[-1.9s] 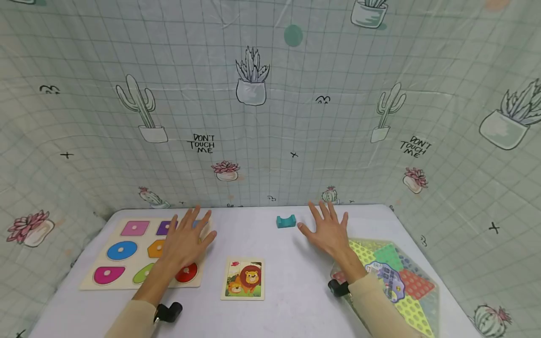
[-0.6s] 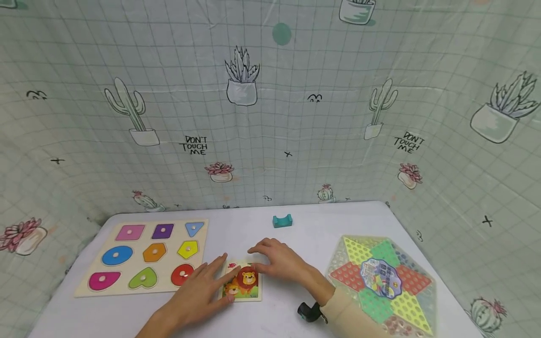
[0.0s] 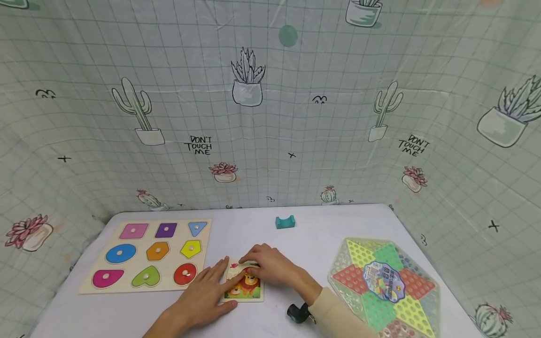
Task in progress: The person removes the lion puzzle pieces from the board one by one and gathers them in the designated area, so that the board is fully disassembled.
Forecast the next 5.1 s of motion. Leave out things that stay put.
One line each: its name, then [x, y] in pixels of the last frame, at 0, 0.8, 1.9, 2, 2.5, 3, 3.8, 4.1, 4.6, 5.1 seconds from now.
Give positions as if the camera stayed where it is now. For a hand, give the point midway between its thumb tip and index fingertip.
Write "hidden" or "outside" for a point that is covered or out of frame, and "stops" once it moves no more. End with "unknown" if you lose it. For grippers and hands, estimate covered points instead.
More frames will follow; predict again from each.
right hand: [245, 265] [241, 264] [236, 263] stops

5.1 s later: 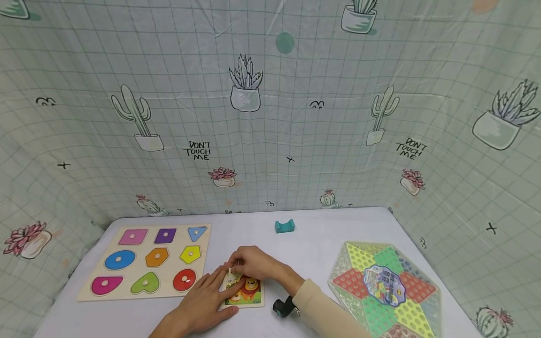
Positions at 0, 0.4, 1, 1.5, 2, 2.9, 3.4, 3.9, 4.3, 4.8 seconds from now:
cream jigsaw piece with red ladybug: [233, 271] [234, 272] [269, 271] [272, 276] stops
right hand: [233, 268] [235, 266] [269, 262] [272, 268] [270, 268] [271, 267] [271, 267] [266, 262] [247, 265] [241, 271]

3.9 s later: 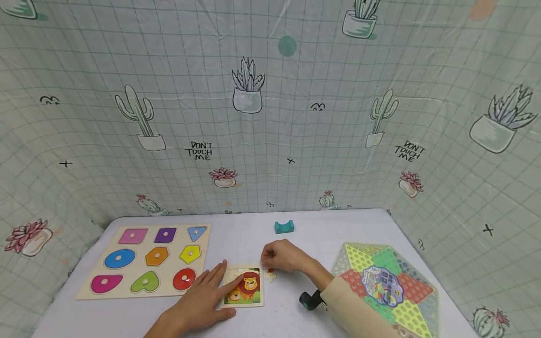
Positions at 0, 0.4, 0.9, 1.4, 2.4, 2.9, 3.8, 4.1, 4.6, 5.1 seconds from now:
cream jigsaw piece with brown mane edge: [244, 272] [244, 272] [244, 272] [244, 272] [244, 272] [244, 272] [243, 271] [243, 270] [246, 268] [277, 262]
right hand: [266, 263] [247, 265] [241, 271] [241, 272] [244, 269] [242, 266] [243, 268] [243, 267] [251, 263] [278, 257]

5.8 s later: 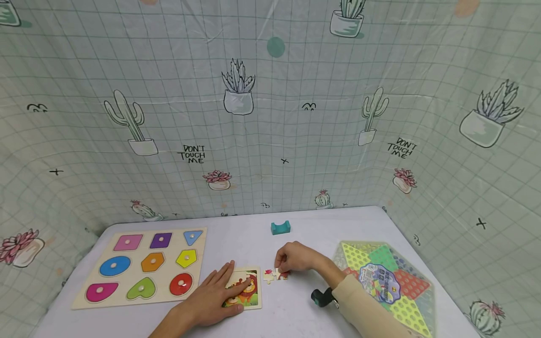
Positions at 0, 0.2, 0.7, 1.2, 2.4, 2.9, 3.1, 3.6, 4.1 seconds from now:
right hand: [281, 268] [281, 268] [281, 268] [280, 268] [279, 267] [259, 269] [254, 275] stops

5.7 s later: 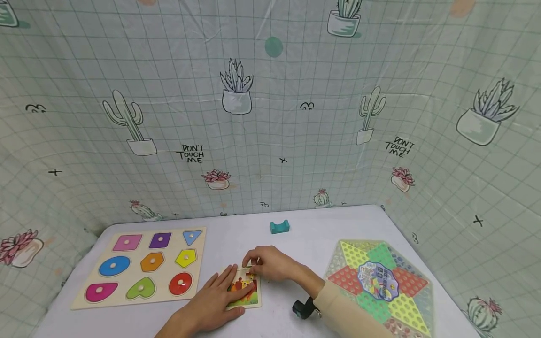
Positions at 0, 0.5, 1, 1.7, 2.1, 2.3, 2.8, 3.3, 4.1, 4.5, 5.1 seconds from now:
jigsaw corner piece with lion's mane: [248, 271] [281, 263] [294, 275] stops
right hand: [250, 267] [279, 257] [294, 267] [293, 267] [293, 267] [293, 266] [289, 264] [258, 269] [236, 284] stops

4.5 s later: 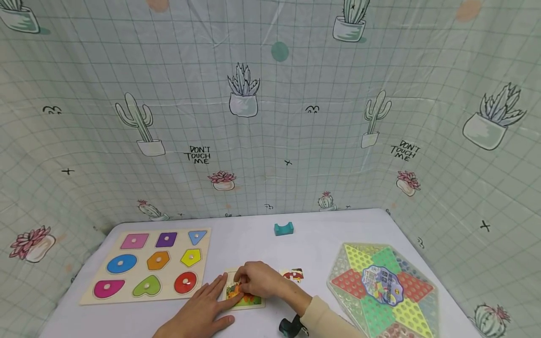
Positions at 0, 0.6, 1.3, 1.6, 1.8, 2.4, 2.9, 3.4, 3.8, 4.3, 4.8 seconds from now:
green and orange jigsaw piece: [232, 289] [231, 289] [233, 283] [250, 276] [263, 277] [273, 289] stops
right hand: [239, 284] [239, 283] [241, 275] [256, 269] [268, 269] [278, 281] [276, 283] [276, 283] [275, 283] [275, 283] [273, 279]

